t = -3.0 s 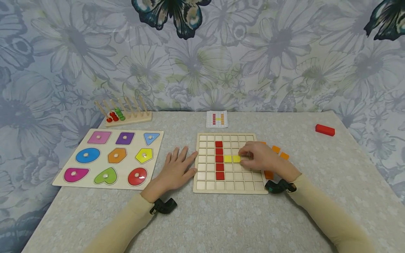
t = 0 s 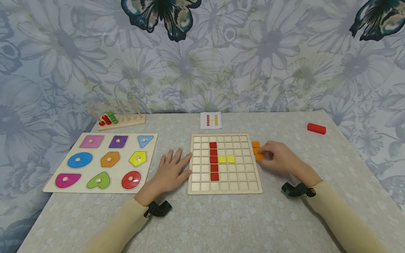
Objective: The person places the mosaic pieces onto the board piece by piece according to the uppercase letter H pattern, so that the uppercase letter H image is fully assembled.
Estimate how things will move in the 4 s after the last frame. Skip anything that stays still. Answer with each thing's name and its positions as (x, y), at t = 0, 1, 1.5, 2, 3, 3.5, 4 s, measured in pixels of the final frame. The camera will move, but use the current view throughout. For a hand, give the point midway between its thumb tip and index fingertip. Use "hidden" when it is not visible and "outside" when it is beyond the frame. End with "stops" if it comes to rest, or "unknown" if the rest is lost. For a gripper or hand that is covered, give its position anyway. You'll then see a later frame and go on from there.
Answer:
orange square mosaic tile: (259, 157) (245, 143) (242, 142) (240, 143) (237, 144) stops
right hand: (254, 158) (239, 143) (236, 143) (234, 144) (231, 145) (232, 144) (248, 148)

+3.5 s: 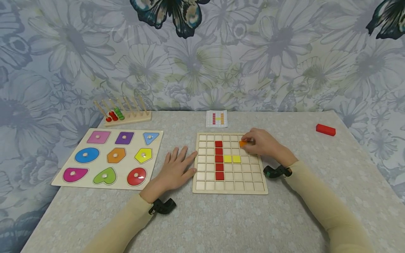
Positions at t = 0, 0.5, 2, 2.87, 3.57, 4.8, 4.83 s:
orange square mosaic tile: hidden (262, 146) (260, 140) (249, 144) (246, 146) (245, 150) (244, 150)
right hand: (238, 144) (255, 148) (254, 141) (243, 145) (240, 147) (239, 151) (239, 152)

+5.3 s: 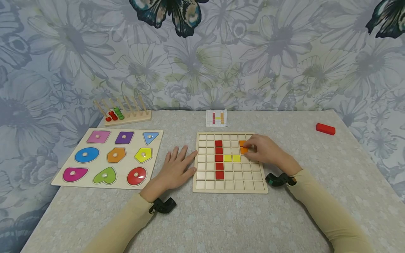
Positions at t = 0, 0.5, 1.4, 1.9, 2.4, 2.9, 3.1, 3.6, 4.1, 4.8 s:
orange square mosaic tile: hidden hidden (261, 150) (263, 150) (262, 151) (263, 150) (263, 150) (263, 149) (261, 148) (252, 152)
right hand: (239, 151) (239, 151) (255, 148) (257, 150) (257, 151) (257, 151) (257, 151) (257, 149) (254, 150) (245, 154)

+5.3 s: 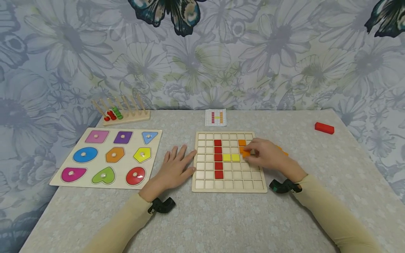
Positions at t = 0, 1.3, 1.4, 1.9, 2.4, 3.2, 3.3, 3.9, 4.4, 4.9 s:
right hand: (239, 155) (238, 157) (238, 157) (237, 158) (238, 157) (240, 156) (243, 155) (271, 154) (279, 157) (279, 156)

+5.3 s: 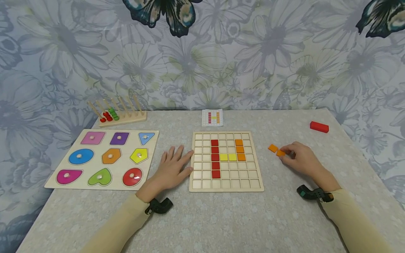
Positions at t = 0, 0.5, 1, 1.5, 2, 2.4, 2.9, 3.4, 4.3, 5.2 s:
orange square mosaic tile: (280, 153) (280, 153) (274, 151) (254, 154) (247, 156) (246, 158) (245, 159) (244, 163) stops
right hand: (276, 155) (276, 155) (268, 152) (249, 155) (241, 158) (239, 159) (239, 160) (239, 164) (237, 166) (249, 157)

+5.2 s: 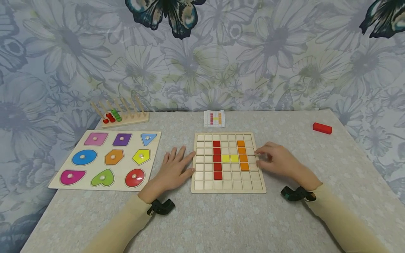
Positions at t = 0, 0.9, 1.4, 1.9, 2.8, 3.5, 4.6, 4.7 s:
orange square mosaic tile: hidden (275, 149) (275, 149) (276, 149) (259, 158) (251, 165) (247, 173) (247, 173)
right hand: (251, 158) (270, 150) (271, 151) (271, 150) (253, 159) (244, 166) (240, 174) (240, 174)

